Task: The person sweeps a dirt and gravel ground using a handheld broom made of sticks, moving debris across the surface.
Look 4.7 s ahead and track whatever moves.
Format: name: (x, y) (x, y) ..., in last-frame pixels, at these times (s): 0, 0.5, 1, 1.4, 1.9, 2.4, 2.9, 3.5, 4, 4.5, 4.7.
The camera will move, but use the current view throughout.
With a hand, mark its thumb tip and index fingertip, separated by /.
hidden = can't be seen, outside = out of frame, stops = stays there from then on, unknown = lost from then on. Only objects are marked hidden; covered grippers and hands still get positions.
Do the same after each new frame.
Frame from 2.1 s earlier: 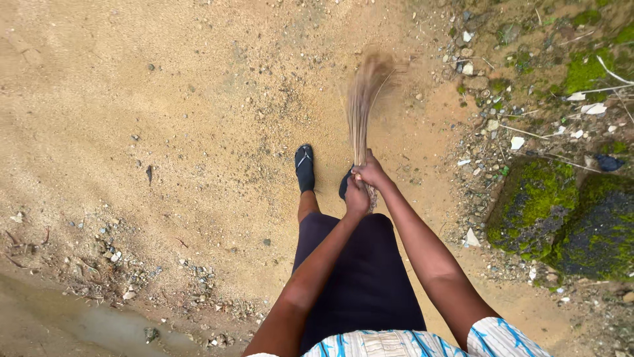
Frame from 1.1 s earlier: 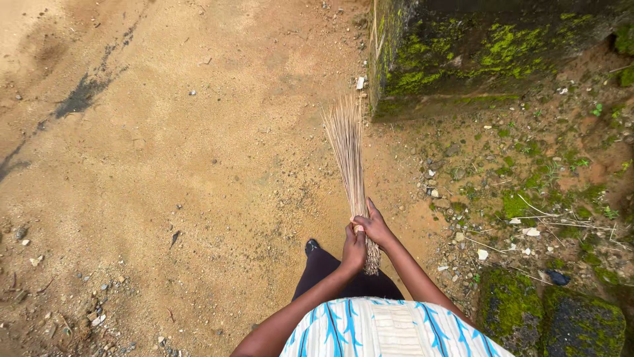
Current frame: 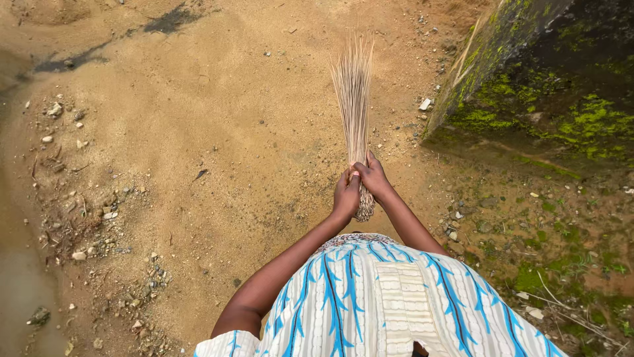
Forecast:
handheld stick broom: (357, 131) (356, 149) (337, 181) (324, 192) (308, 205) (317, 196) (324, 214) (314, 213) (293, 239) (286, 249) (293, 251)
left hand: (355, 174)/(356, 169) (366, 195)/(363, 188) (354, 221)/(352, 214) (340, 230)/(336, 222) (329, 247)/(325, 238) (346, 232)/(338, 225) (363, 241)/(351, 239) (347, 236)/(340, 233) (330, 257)/(322, 256) (334, 251)/(325, 254) (338, 249)/(331, 251)
right hand: (355, 165)/(355, 154) (361, 185)/(360, 173) (347, 209)/(348, 193) (332, 220)/(331, 202) (321, 235)/(323, 212) (337, 223)/(336, 199) (351, 236)/(343, 214) (336, 231)/(331, 208) (319, 257)/(315, 232) (323, 255)/(311, 235) (329, 254)/(313, 237)

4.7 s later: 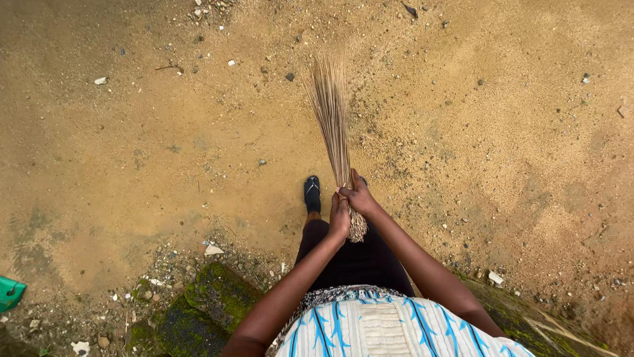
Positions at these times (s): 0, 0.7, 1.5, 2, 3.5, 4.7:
handheld stick broom: (338, 149) (336, 151) (352, 147) (334, 141) (372, 121) (349, 106)
left hand: (345, 199)/(341, 189) (347, 181)/(347, 179) (350, 190)/(348, 186) (339, 166)/(339, 167) (364, 149)/(364, 148) (342, 136)/(341, 136)
right hand: (339, 190)/(354, 169) (343, 180)/(351, 163) (348, 183)/(363, 171) (334, 163)/(339, 161) (366, 146)/(372, 142) (344, 136)/(348, 133)

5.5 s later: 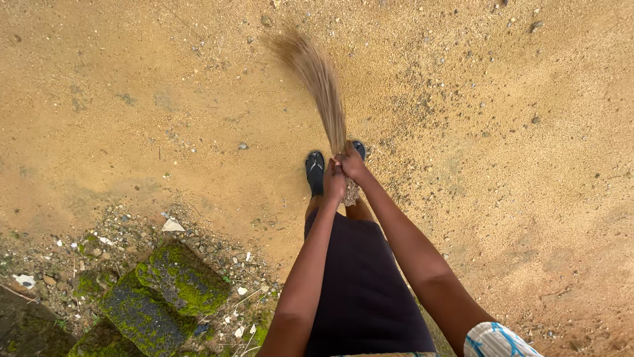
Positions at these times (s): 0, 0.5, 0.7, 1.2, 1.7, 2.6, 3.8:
handheld stick broom: (333, 116) (389, 115) (336, 99) (329, 98) (344, 75) (378, 60) (351, 30)
left hand: (338, 160)/(338, 154) (357, 168)/(359, 158) (331, 171)/(331, 159) (325, 150)/(327, 144) (313, 145)/(314, 136) (363, 114)/(365, 112) (336, 84)/(339, 83)
right hand: (336, 154)/(341, 144) (362, 159)/(385, 149) (331, 160)/(354, 139) (327, 142)/(336, 136) (322, 133)/(349, 116) (366, 108)/(374, 106) (341, 81)/(349, 80)

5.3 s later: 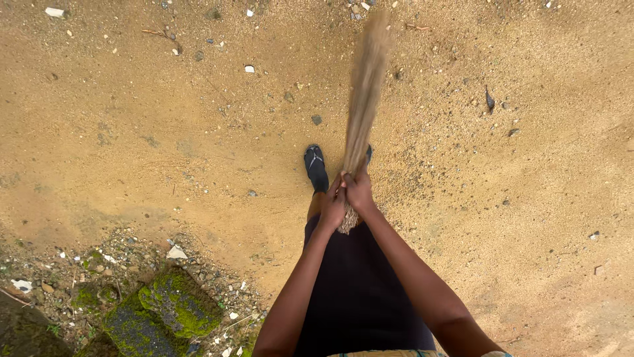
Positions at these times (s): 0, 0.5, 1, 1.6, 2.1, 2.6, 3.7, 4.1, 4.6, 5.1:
handheld stick broom: (361, 122) (365, 121) (405, 120) (324, 89) (373, 89) (372, 87) (418, 81) (465, 106) (420, 18) (464, 76)
left hand: (344, 184)/(342, 173) (359, 168)/(360, 163) (366, 163)/(368, 156) (323, 137)/(323, 133) (333, 144)/(336, 137) (360, 144)/(359, 141) (398, 126)/(394, 120) (423, 126)/(422, 119) (396, 73)/(391, 69) (417, 97)/(420, 97)
right hand: (346, 174)/(367, 156) (358, 164)/(368, 156) (374, 158)/(398, 152) (322, 130)/(336, 119) (341, 138)/(368, 129) (361, 139)/(382, 126) (399, 118)/(411, 115) (432, 120)/(446, 124) (398, 65)/(423, 57) (424, 97)/(438, 104)

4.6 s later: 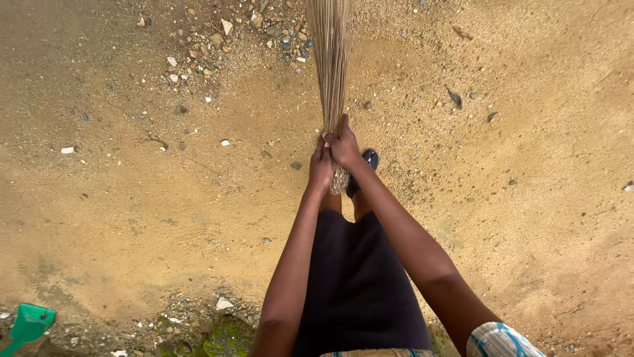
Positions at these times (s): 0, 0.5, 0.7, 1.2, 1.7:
handheld stick broom: (332, 87) (398, 112) (415, 117) (352, 79) (436, 106)
left hand: (326, 144)/(325, 135) (360, 146)/(366, 142) (369, 149)/(374, 141) (351, 126)/(349, 119) (409, 147)/(408, 141)
right hand: (328, 133)/(351, 114) (368, 143)/(385, 141) (378, 142)/(407, 141) (351, 116)/(372, 95) (411, 142)/(421, 139)

